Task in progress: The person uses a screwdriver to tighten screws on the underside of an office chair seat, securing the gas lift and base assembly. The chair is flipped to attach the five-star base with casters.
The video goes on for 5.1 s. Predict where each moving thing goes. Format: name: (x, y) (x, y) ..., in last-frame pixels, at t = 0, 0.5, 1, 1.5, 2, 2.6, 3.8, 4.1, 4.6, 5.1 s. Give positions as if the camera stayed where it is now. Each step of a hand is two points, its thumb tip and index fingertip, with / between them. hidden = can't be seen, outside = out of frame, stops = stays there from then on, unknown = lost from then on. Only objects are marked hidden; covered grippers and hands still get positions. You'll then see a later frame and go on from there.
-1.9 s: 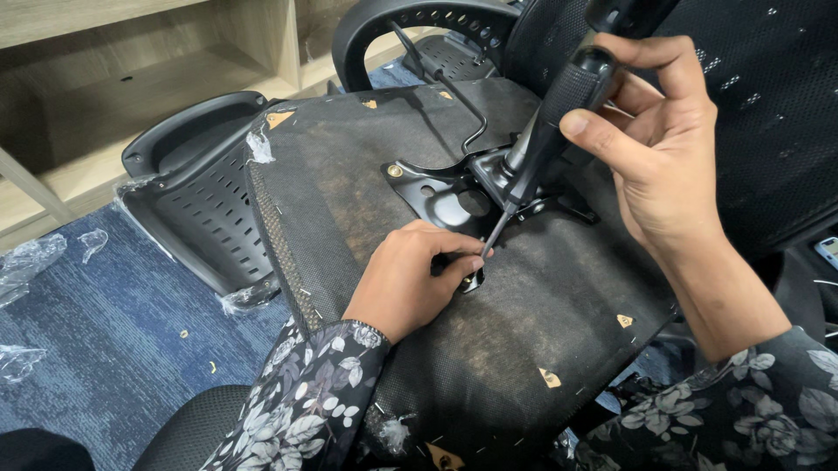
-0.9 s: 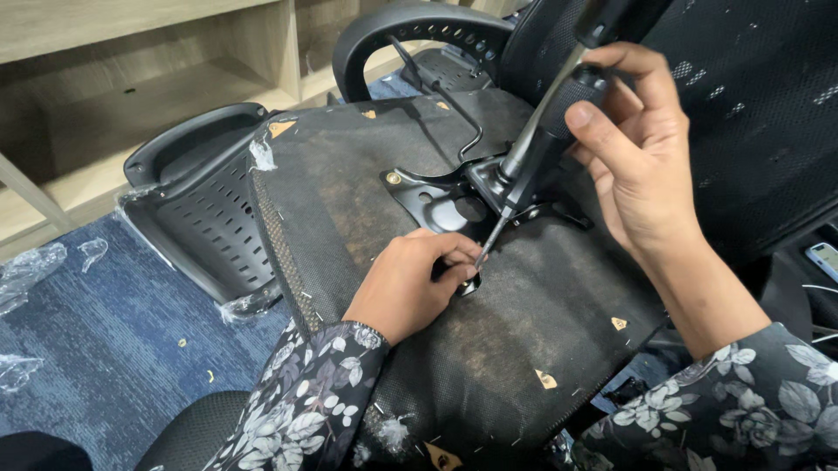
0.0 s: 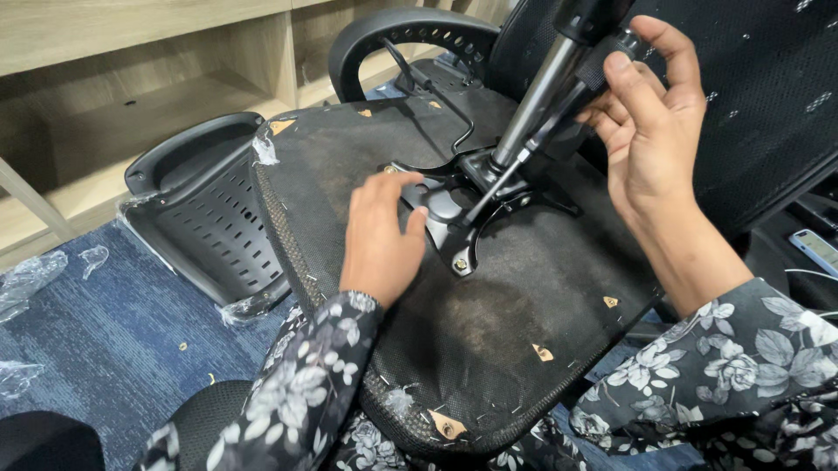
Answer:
black-handled screwdriver: (550, 128) (540, 148) (545, 150) (550, 151) (564, 136) (571, 138) (565, 146) (563, 143) (558, 140) (549, 139)
black mesh office chair with gas lift: (471, 216) (471, 216) (471, 216) (471, 216) (466, 197) (476, 198) (502, 195) stops
left hand: (422, 214)/(415, 178) (405, 203)/(389, 164) (409, 204)/(385, 163) (387, 183)/(359, 167) (320, 129)/(263, 106) (318, 214)/(245, 237) (471, 238)/(481, 227) (473, 235)/(483, 225) (469, 227)/(479, 216) (511, 221)/(526, 213)
right hand: (617, 64)/(637, 26) (586, 86)/(600, 44) (566, 99)/(590, 48) (583, 101)/(592, 67) (601, 89)/(623, 42) (598, 85)/(600, 50) (618, 88)/(608, 67) (613, 84)/(616, 65) (600, 87)/(612, 64) (590, 86)/(593, 60)

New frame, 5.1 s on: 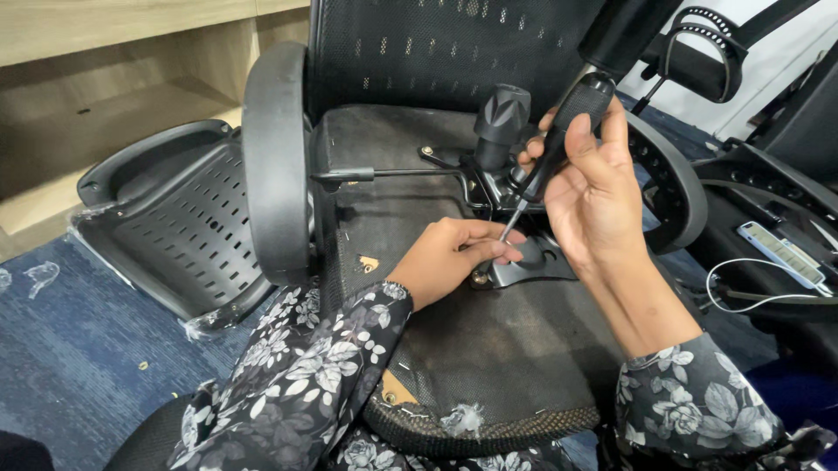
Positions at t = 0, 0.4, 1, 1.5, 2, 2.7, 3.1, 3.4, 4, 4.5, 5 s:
black-handled screwdriver: (542, 170) (536, 170) (534, 172) (541, 172) (535, 169) (532, 167) (522, 164) (526, 164) (546, 170) (539, 167) (533, 161)
left hand: (504, 248)/(517, 237) (504, 250)/(499, 249) (493, 246)/(512, 240) (495, 255)/(496, 246) (489, 246)/(504, 241) (489, 247)/(507, 242) (493, 256)/(495, 249) (495, 258)/(493, 249) (491, 252)/(498, 244) (484, 246)/(505, 241) (492, 249)/(496, 237)
right hand: (583, 121)/(581, 92) (596, 116)/(552, 89) (608, 96)/(582, 67) (607, 102)/(605, 74) (611, 97)/(578, 65) (575, 107)/(583, 70) (569, 115)/(572, 64) (562, 118)/(571, 84) (589, 111)/(558, 90) (562, 131)/(549, 106) (537, 144)/(545, 123)

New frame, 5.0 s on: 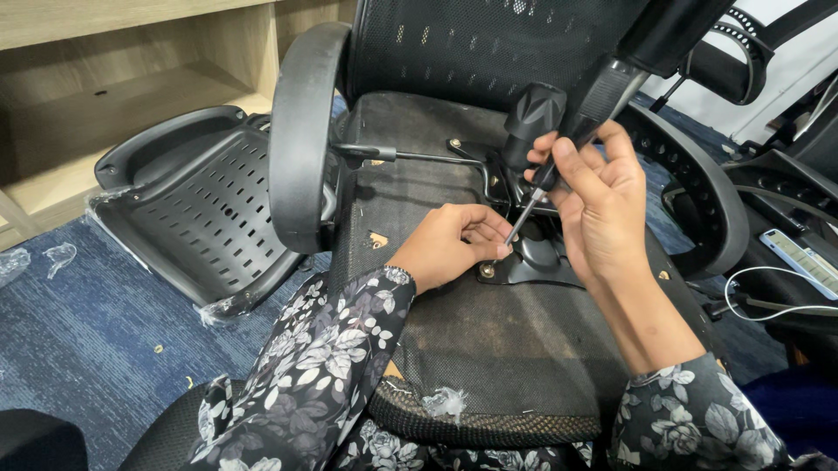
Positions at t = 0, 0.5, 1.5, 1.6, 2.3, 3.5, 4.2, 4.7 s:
black-handled screwdriver: (557, 161) (574, 172) (487, 177) (501, 184) (524, 180) (580, 188) stops
left hand: (506, 250)/(511, 237) (498, 243)/(518, 238) (500, 258)/(503, 243) (495, 256)/(498, 246) (479, 263)/(492, 253) (481, 267)/(489, 258) (482, 264)/(482, 252) (485, 267)/(489, 256)
right hand: (563, 144)/(572, 122) (572, 138)/(559, 111) (545, 178)/(540, 154) (532, 180)/(536, 163) (537, 193)/(510, 192) (584, 201)/(571, 169) stops

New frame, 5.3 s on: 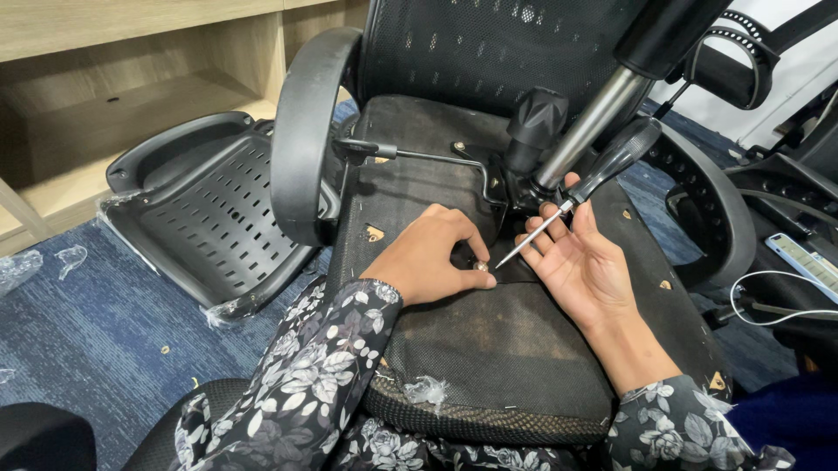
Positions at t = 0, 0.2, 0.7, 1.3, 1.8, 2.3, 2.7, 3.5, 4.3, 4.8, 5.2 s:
left hand: (484, 283)/(478, 262) (482, 274)/(490, 262) (480, 276)/(483, 261) (473, 267)/(475, 260) (477, 271)/(483, 254) stops

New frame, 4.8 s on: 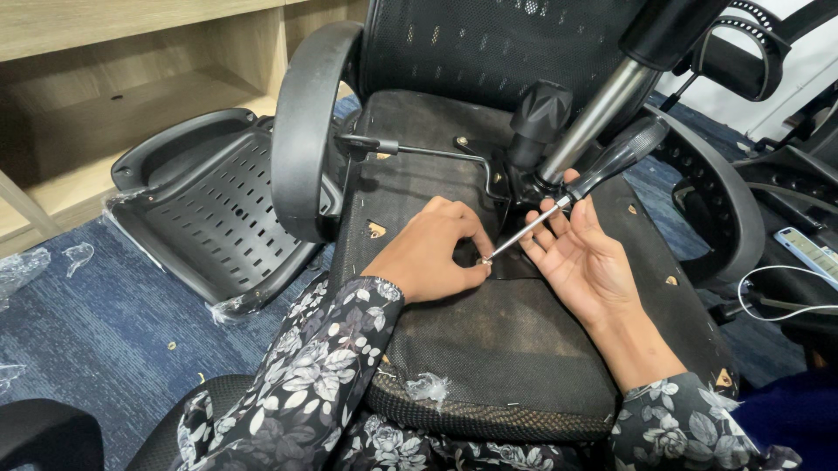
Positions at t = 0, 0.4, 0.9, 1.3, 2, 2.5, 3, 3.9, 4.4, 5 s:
right hand: (580, 205)/(569, 171) (579, 207)/(568, 172) (580, 207)/(567, 173) (595, 202)/(585, 174) (590, 203)/(577, 176) stops

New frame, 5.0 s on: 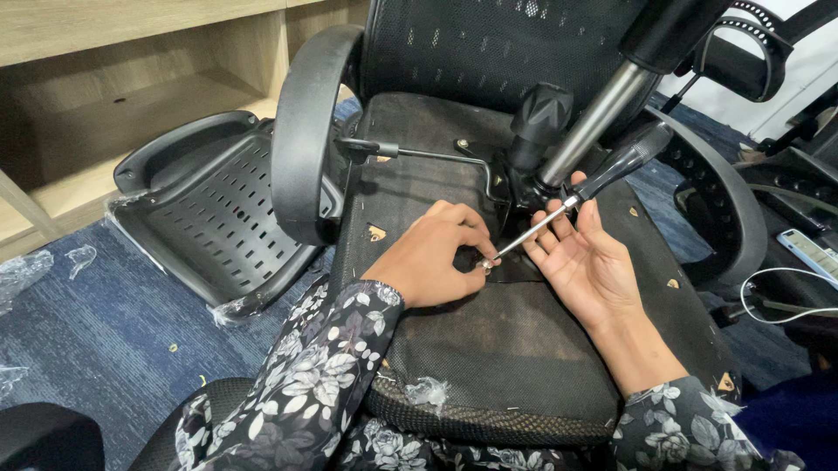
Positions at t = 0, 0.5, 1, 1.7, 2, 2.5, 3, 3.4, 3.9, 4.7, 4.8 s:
black-handled screwdriver: (584, 191) (583, 191) (582, 190) (583, 191) (583, 191) (584, 191) (584, 191) (586, 191) (592, 194) (577, 223) (576, 223)
left hand: (484, 276)/(491, 261) (489, 269)/(490, 256) (489, 277)/(480, 259) (484, 278)/(486, 247) (484, 272)/(484, 259) (481, 270)/(478, 259) (485, 273)/(482, 259) (483, 271)/(486, 261) (486, 273)/(480, 262) (488, 278)/(472, 253) (489, 268)/(496, 247)
right hand: (589, 202)/(577, 176) (590, 203)/(576, 175) (587, 203)/(575, 175) (588, 205)/(577, 176) (586, 206)/(576, 175) (588, 204)/(576, 177) (588, 205)/(578, 176) (591, 204)/(578, 176) (609, 199)/(583, 181) (588, 207)/(581, 207) (585, 210)/(578, 207)

